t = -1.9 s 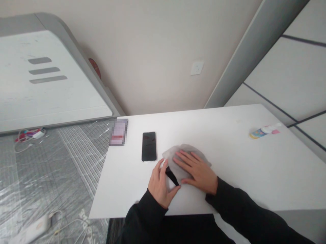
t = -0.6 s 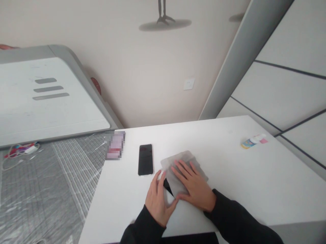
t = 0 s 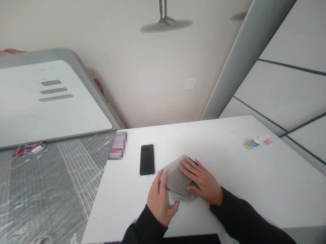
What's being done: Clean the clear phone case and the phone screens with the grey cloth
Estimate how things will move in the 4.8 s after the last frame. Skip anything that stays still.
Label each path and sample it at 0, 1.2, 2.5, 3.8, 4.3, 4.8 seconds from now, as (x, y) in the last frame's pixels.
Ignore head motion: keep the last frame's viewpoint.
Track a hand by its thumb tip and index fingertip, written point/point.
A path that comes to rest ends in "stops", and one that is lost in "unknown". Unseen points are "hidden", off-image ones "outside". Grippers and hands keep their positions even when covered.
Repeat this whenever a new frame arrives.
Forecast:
grey cleaning cloth: (181, 178) (182, 179) (181, 183) (173, 190) (182, 179) (180, 184)
black smartphone: (181, 177) (183, 171) (185, 172) stops
left hand: (171, 199)/(166, 173) (185, 185)/(194, 169) (173, 211)/(173, 209) (177, 206)/(179, 180) (190, 185)/(196, 167) (188, 190)/(192, 171)
right hand: (183, 191)/(177, 169) (195, 174)/(185, 154) (198, 174)/(184, 153) stops

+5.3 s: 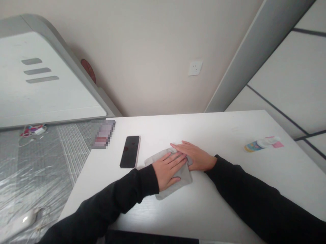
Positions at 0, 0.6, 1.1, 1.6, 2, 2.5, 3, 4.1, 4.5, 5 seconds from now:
grey cleaning cloth: (169, 173) (156, 183) (168, 173) (147, 192) (165, 177) (149, 190) (155, 182) (149, 187) (151, 185) (165, 174)
black smartphone: (170, 168) (167, 172) stops
left hand: (180, 181)/(185, 161) (166, 201)/(170, 172) (180, 183)/(185, 161) (159, 198)/(163, 175) (176, 188)/(183, 165) (160, 195)/(165, 174) (164, 189)/(169, 165) (162, 189)/(162, 167) (163, 188)/(162, 165) (178, 175)/(173, 155)
right hand: (180, 169)/(169, 146) (180, 177)/(169, 147) (180, 170)/(170, 148) (180, 177)/(172, 155) (180, 172)/(170, 149) (180, 175)/(172, 155) (181, 176)/(171, 154) (181, 177)/(172, 151) (180, 177)/(172, 155) (180, 177)/(172, 155)

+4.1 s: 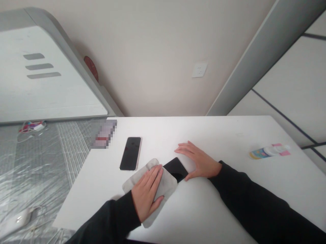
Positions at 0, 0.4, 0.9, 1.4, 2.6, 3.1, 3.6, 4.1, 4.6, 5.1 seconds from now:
grey cleaning cloth: (150, 190) (151, 189) (167, 178) (165, 179) (153, 186) (168, 177) (152, 191) (161, 186) (169, 173) (149, 190)
left hand: (163, 194)/(163, 170) (164, 192)/(163, 168) (180, 180)/(175, 158) (180, 180)/(172, 156) (169, 189)/(161, 164) (186, 178)/(177, 156) (166, 193)/(161, 166) (173, 188)/(170, 162) (178, 174)/(176, 157) (155, 187)/(150, 183)
right hand: (183, 181)/(174, 154) (182, 182)/(174, 158) (182, 182)/(175, 158) (183, 182)/(176, 158) (185, 185)/(176, 159) (185, 184)/(176, 159) (185, 184)/(178, 162) (184, 183)/(175, 160) (184, 182)/(177, 158) (184, 179)/(178, 161)

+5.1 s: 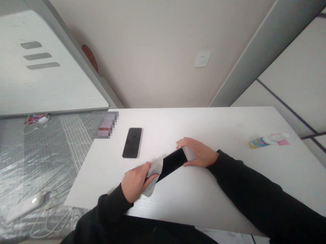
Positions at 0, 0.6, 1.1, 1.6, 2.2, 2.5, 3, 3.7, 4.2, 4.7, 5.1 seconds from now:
grey cleaning cloth: (149, 176) (170, 160) (171, 165) (159, 173) (182, 159) (182, 159) (161, 169) (170, 160) (169, 160) (155, 170) (175, 160)
black smartphone: (169, 164) (170, 163) (175, 165) (176, 166) (178, 164) (178, 164) (178, 164) (177, 159) (177, 160) stops
left hand: (155, 173)/(150, 170) (183, 161)/(175, 155) (175, 166)/(179, 161) (162, 175)/(166, 175) (187, 161)/(189, 158) (186, 160)/(189, 155) (164, 172)/(167, 170) (177, 163)/(176, 159) (179, 164)/(175, 159) (163, 171)/(158, 171) (179, 162)/(178, 159)
right hand: (183, 166)/(177, 150) (183, 169)/(176, 150) (184, 168)/(183, 160) (185, 165)/(180, 163) (186, 164)/(178, 160) (188, 165)/(177, 158) (185, 164)/(176, 160) (183, 163)/(177, 158) (181, 163)/(178, 160) stops

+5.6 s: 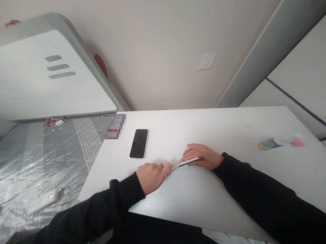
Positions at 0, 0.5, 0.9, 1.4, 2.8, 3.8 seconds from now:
grey cleaning cloth: (161, 169) (182, 160) (176, 164) (167, 168) (156, 162) (156, 151)
black smartphone: (184, 164) (185, 162) (183, 164) (179, 164) (178, 159) (180, 149)
left hand: (168, 171)/(165, 170) (186, 164)/(185, 159) (179, 167)/(180, 165) (175, 170)/(171, 166) (159, 158)/(156, 164) (159, 146)/(167, 143)
right hand: (188, 165)/(182, 163) (189, 165)/(186, 163) (188, 166)/(184, 162) (187, 164)/(185, 163) (187, 155)/(184, 159) (189, 149)/(186, 154)

